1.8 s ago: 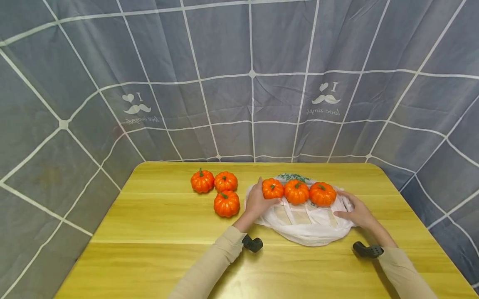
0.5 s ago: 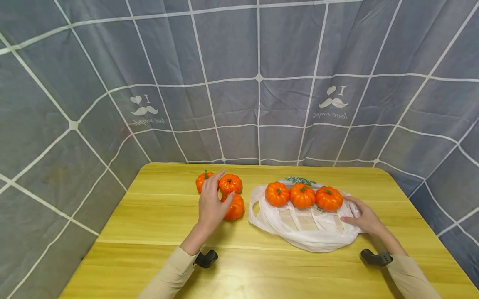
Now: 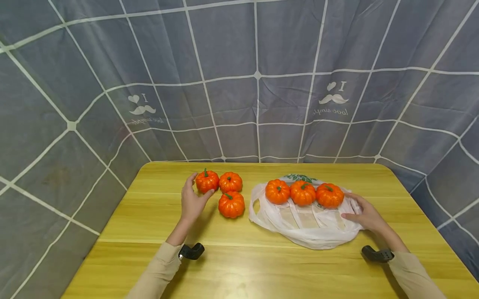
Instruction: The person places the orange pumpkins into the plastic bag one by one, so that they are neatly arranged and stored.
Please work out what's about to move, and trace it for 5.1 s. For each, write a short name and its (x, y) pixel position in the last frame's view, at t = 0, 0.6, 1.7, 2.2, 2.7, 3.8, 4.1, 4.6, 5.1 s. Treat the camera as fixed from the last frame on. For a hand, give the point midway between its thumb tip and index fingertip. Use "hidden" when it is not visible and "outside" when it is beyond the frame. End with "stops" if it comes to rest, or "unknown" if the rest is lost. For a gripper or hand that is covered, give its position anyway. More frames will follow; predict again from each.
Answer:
orange pumpkin: (207, 181) (207, 181) (205, 180) (200, 177) (204, 179) (239, 178) (256, 179) (279, 189) (301, 197)
left hand: (202, 182) (202, 179) (201, 181) (196, 177) (199, 178) (235, 176) (252, 179) (276, 188) (299, 195)

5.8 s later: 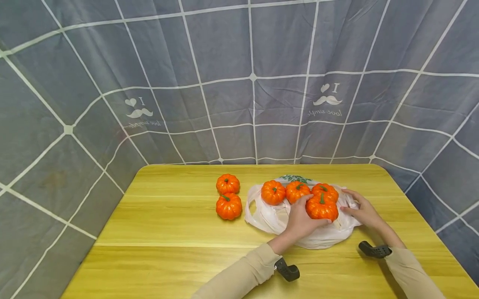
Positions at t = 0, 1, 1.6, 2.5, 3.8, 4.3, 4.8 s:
orange pumpkin: (323, 208) (328, 217) stops
left hand: (321, 208) (327, 217) (327, 217) (309, 205) (238, 184) (223, 191) (223, 199)

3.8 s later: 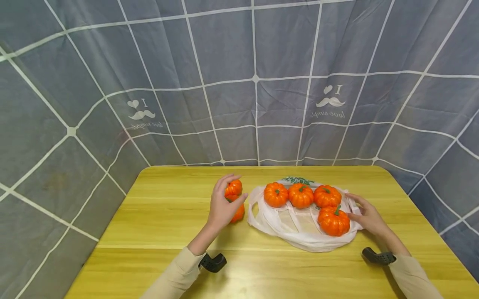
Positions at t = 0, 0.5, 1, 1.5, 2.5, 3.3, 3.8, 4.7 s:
orange pumpkin: (237, 212) (237, 212) (232, 208) (232, 208) (233, 206) (258, 208) (281, 209) (301, 217)
left hand: (241, 186) (225, 193) (225, 201) (228, 205) (230, 205) (256, 206) (280, 207) (300, 217)

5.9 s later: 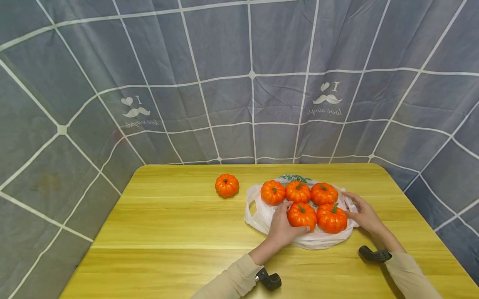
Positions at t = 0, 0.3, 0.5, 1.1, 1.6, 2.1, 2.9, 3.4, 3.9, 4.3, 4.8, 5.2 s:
orange pumpkin: (227, 185) (227, 185) (227, 185) (227, 185) (227, 185) (227, 185) (227, 185) (226, 185) (226, 185) (230, 189) (242, 192) (258, 198)
left hand: (299, 215) (295, 210) (291, 207) (268, 200) (239, 196) (221, 193) (222, 185) (224, 185) (223, 185) (226, 189) (238, 191) (254, 198)

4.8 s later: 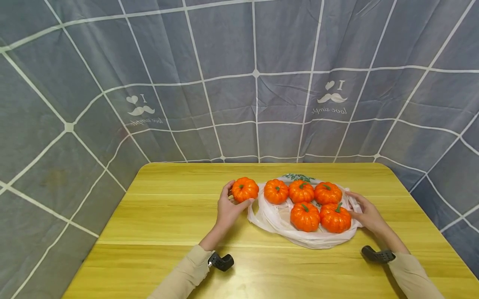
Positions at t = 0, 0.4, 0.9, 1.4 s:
orange pumpkin: (245, 190) (261, 197) (271, 210) (275, 215)
left hand: (241, 190) (257, 197) (269, 210) (273, 215)

